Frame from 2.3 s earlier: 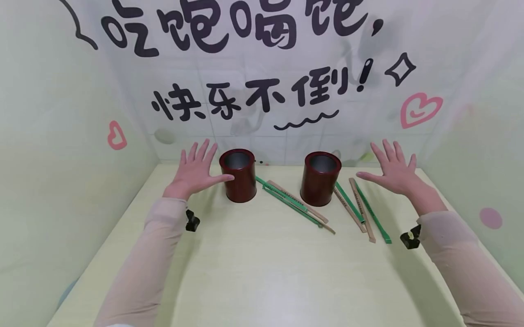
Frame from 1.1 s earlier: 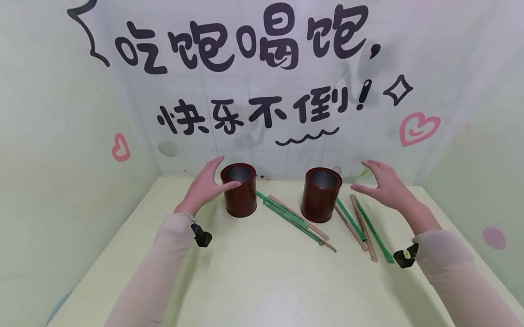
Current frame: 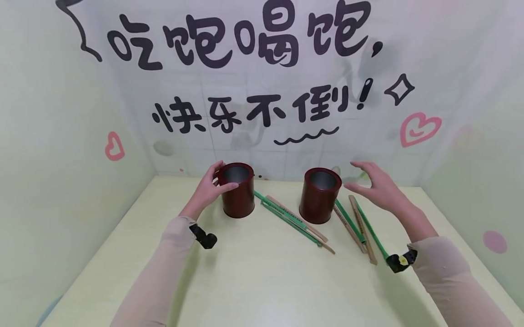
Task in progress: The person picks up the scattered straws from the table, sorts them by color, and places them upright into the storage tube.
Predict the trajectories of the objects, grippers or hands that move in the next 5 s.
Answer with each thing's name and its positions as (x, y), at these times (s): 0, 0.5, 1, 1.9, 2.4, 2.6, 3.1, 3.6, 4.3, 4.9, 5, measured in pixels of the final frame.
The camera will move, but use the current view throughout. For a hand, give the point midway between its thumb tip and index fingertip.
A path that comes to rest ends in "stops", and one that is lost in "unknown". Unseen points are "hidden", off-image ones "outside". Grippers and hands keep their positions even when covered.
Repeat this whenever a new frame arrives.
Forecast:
brown paper-wrapped straw: (305, 232) (305, 232) (305, 232) (305, 232) (305, 232) (305, 232) (305, 232) (299, 220) (295, 216) (296, 186) (294, 178)
right hand: (340, 174) (331, 177) (319, 187) (300, 208) (296, 216) (296, 218) (302, 227) (311, 236) (316, 238) (305, 215) (301, 209)

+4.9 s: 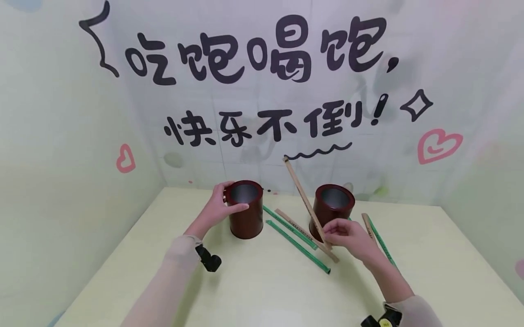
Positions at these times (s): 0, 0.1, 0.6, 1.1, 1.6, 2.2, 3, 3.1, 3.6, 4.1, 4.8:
brown paper-wrapped straw: (307, 202) (305, 194) (299, 151) (268, 147) (235, 193) stops
right hand: (317, 232) (312, 227) (287, 192) (253, 181) (255, 186) (278, 201) (308, 228) (311, 230) (325, 235) (328, 246) (327, 243)

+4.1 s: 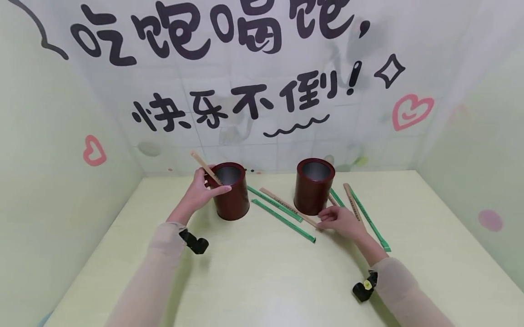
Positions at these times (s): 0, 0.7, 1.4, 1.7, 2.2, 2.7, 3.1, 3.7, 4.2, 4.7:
brown paper-wrapped straw: (290, 208) (286, 206) (285, 185) (276, 175) (266, 132) (259, 120) (230, 118) (219, 147) (228, 168) (228, 168)
right hand: (311, 221) (310, 219) (305, 207) (297, 200) (271, 176) (230, 163) (220, 163) (219, 160) (242, 157) (275, 154)

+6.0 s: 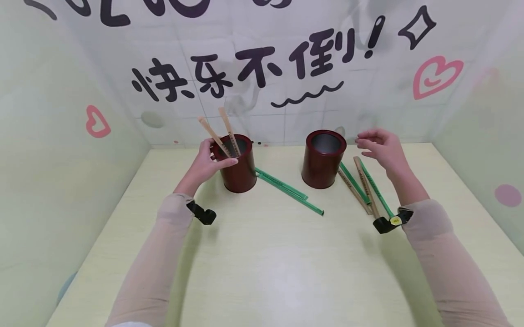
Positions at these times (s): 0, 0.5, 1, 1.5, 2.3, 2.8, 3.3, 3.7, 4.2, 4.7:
brown paper-wrapped straw: (368, 188) (368, 188) (368, 188) (368, 188) (367, 192) (367, 189) (371, 180) (367, 166) (343, 155) (322, 141)
right hand: (351, 137) (360, 151) (364, 166) (363, 178) (360, 191) (359, 189) (364, 182) (357, 176) (332, 166) (310, 154)

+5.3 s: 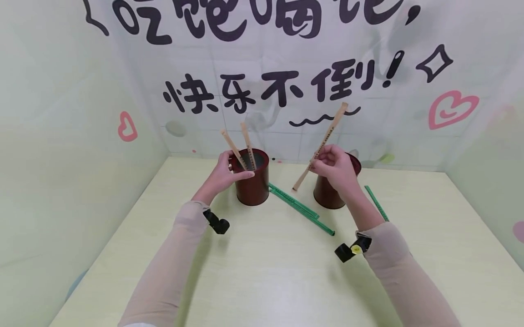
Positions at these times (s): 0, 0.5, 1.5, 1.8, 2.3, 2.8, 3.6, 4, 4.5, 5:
brown paper-wrapped straw: (320, 147) (300, 134) (258, 165) stops
brown paper-wrapped straw: (364, 212) (364, 212) (364, 212) (364, 212) (364, 212) (364, 212) (364, 212) (364, 216) (364, 208) (376, 179)
right hand: (307, 158) (283, 143) (280, 161) (302, 170) (333, 183) (353, 190) (360, 212) (361, 216) (360, 214) (368, 192)

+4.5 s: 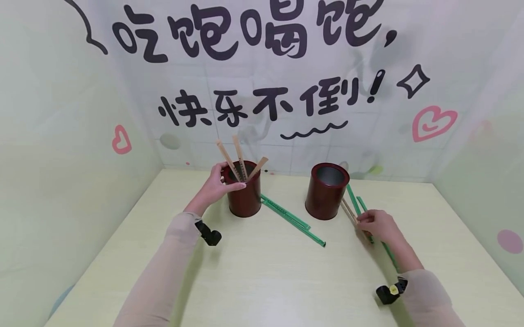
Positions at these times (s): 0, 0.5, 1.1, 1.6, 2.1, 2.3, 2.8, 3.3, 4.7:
brown paper-wrapped straw: (354, 216) (363, 188) (348, 151) (311, 133) (272, 134) (264, 135) (250, 150) (244, 166) (244, 166)
dark red storage tube: (243, 189) (243, 189) (243, 189) (243, 189) (243, 189) (243, 189) (243, 189) (243, 189) (229, 190)
left hand: (230, 173) (229, 173) (229, 173) (230, 173) (230, 173) (230, 173) (230, 173) (230, 173) (214, 173)
right hand: (349, 223) (356, 201) (339, 172) (303, 158) (261, 159) (250, 157) (245, 159) (280, 155) (335, 171)

